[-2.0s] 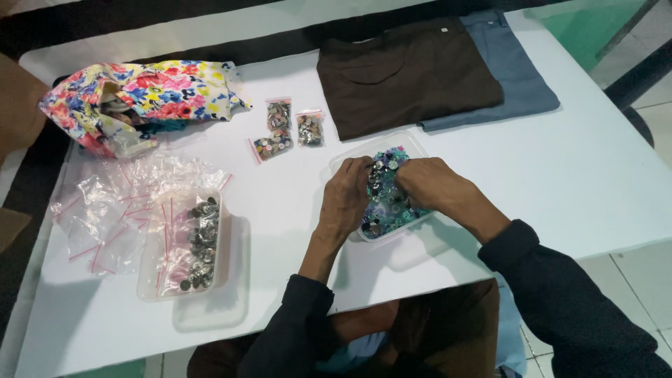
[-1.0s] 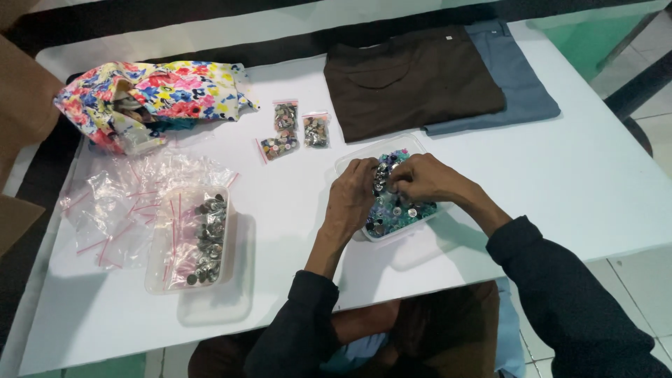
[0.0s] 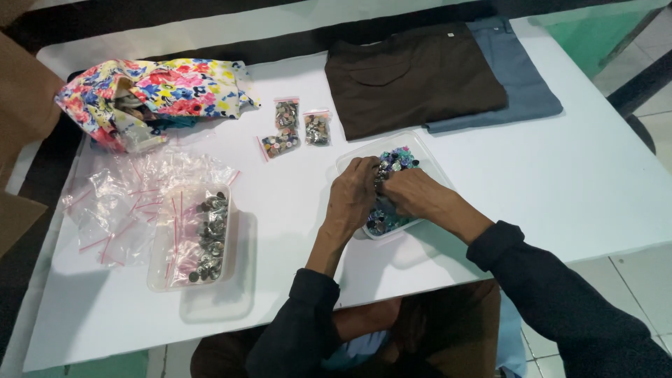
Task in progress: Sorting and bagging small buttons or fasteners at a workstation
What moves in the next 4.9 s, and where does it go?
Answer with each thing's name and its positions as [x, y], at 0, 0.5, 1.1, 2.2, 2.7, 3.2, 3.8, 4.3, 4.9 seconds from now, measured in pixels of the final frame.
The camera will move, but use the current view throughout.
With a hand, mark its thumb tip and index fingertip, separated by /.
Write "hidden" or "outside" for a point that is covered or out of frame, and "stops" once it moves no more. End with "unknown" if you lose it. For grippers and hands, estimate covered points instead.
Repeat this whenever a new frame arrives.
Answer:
right hand: [397, 204]/[395, 195] [393, 181]/[389, 180] [391, 192]/[389, 188] [391, 210]/[386, 201] [394, 190]/[380, 180] [390, 171]/[380, 166] [387, 201]/[384, 192] [394, 187]/[382, 176] [394, 171]/[390, 158]

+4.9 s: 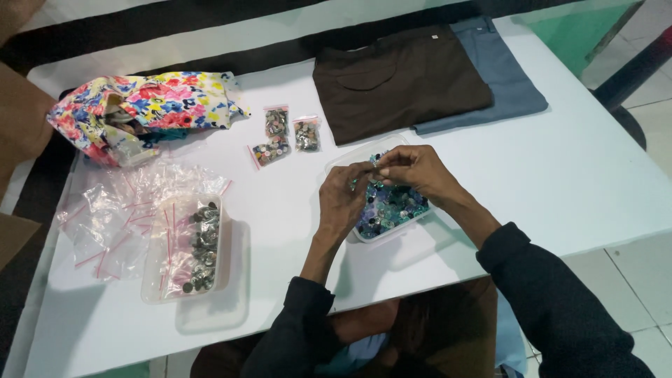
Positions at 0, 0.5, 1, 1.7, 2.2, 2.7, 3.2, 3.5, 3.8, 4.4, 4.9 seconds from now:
small dark round button: hidden [329, 180] [287, 222] stops
small dark round button: [377, 168] [335, 178] [292, 221] [298, 222] stops
left hand: [369, 177]/[373, 168] [329, 185]/[327, 175] [289, 224]/[288, 220] [294, 230]/[285, 213] [351, 201]/[348, 183] [356, 198]/[362, 189] [365, 185]/[374, 174] [374, 190]/[385, 175] [377, 186]/[384, 177] [363, 174]/[367, 164] [362, 174]/[367, 165]
right hand: [381, 175]/[377, 163] [340, 181]/[335, 171] [298, 221]/[295, 218] [299, 227]/[298, 208] [377, 188]/[372, 182] [370, 191]/[367, 184] [385, 184]/[381, 185] [386, 184]/[378, 185] [386, 182]/[377, 185] [411, 195]/[400, 184] [382, 195]/[380, 188]

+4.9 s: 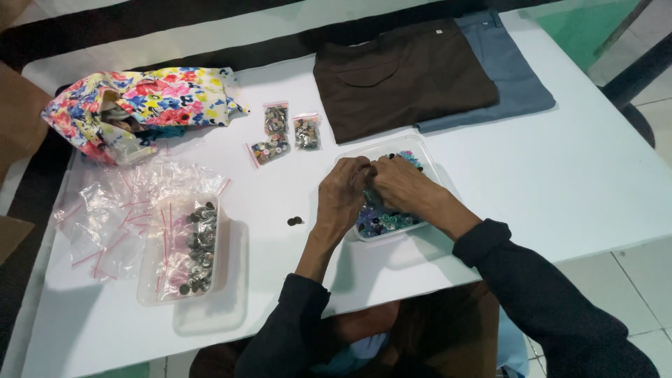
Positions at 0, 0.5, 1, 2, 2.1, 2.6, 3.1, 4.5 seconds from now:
small dark round button: hidden hidden hidden hidden hidden hidden [357, 171] [295, 230]
small dark round button: hidden hidden hidden hidden hidden hidden [362, 169] [305, 226]
left hand: [365, 171]/[369, 161] [365, 170]/[369, 163] [371, 172]/[375, 166] [366, 171]/[370, 166] [365, 170]/[370, 163] [370, 168]/[374, 161] [357, 177]/[359, 166] [295, 236]/[288, 225]
right hand: [385, 191]/[383, 184] [378, 200]/[381, 197] [399, 173]/[396, 171] [387, 190]/[388, 185] [387, 182]/[379, 178] [388, 167]/[381, 157] [368, 171]/[361, 163] [307, 230]/[307, 218]

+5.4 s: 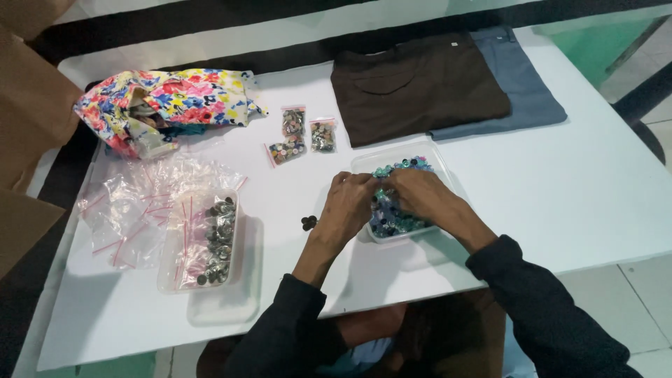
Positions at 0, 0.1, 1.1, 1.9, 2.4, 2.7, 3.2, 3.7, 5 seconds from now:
left hand: [370, 196]/[379, 187] [368, 196]/[380, 188] [374, 197]/[383, 193] [371, 179]/[378, 164] [370, 201]/[372, 200] [370, 191]/[375, 194] [376, 181]/[383, 178] [378, 180]/[383, 181] [376, 183]/[381, 176]
right hand: [397, 195]/[391, 191] [394, 195]/[393, 186] [420, 188]/[414, 185] [392, 205]/[388, 204] [403, 205]/[407, 204] [404, 210]/[404, 203] [395, 219]/[395, 210] [399, 188]/[397, 183] [402, 189]/[399, 184]

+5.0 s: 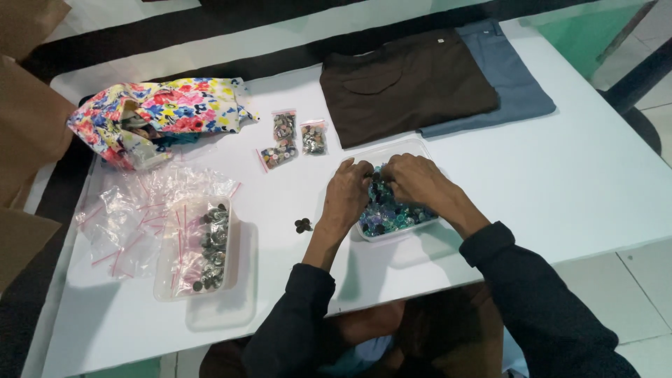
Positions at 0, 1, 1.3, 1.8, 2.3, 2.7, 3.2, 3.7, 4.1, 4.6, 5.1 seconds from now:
left hand: [367, 180]/[371, 172] [365, 182]/[368, 174] [370, 175]/[372, 167] [364, 175]/[369, 168] [365, 173]/[369, 165] [363, 171]/[366, 165] [362, 173]/[365, 164] [334, 197]/[330, 189] [298, 251]/[293, 242] [302, 248]/[299, 242] [301, 243]/[299, 239]
right hand: [392, 184]/[390, 179] [392, 198]/[391, 194] [377, 212]/[381, 205] [375, 213]/[383, 210] [374, 206]/[377, 203] [360, 205]/[372, 205] [363, 208]/[376, 203] [349, 197]/[335, 191] [307, 251]/[300, 234] [314, 247]/[310, 238] [311, 238]/[310, 233]

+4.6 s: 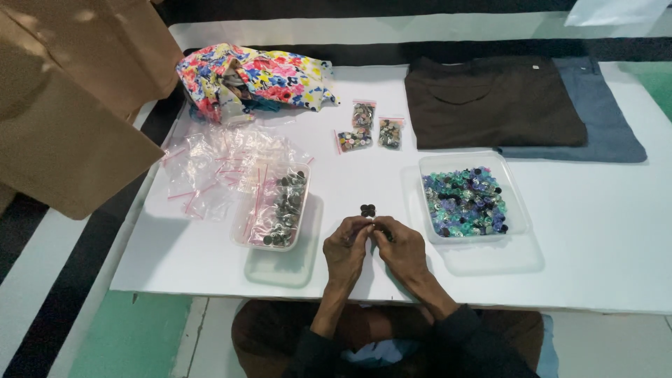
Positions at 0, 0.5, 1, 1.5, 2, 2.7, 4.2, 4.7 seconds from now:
left hand: [370, 228]/[370, 221] [366, 223]/[366, 219] [366, 225]/[362, 215] [366, 223]/[360, 214] [378, 213]/[374, 206] [425, 199]/[432, 201] [427, 198]/[435, 192] [425, 194]/[432, 192]
right hand: [376, 231]/[375, 221] [375, 222]/[374, 217] [377, 222]/[379, 211] [379, 223]/[380, 211] [386, 229]/[387, 212] [439, 208]/[444, 208] [446, 195]/[441, 184] [432, 212]/[434, 206]

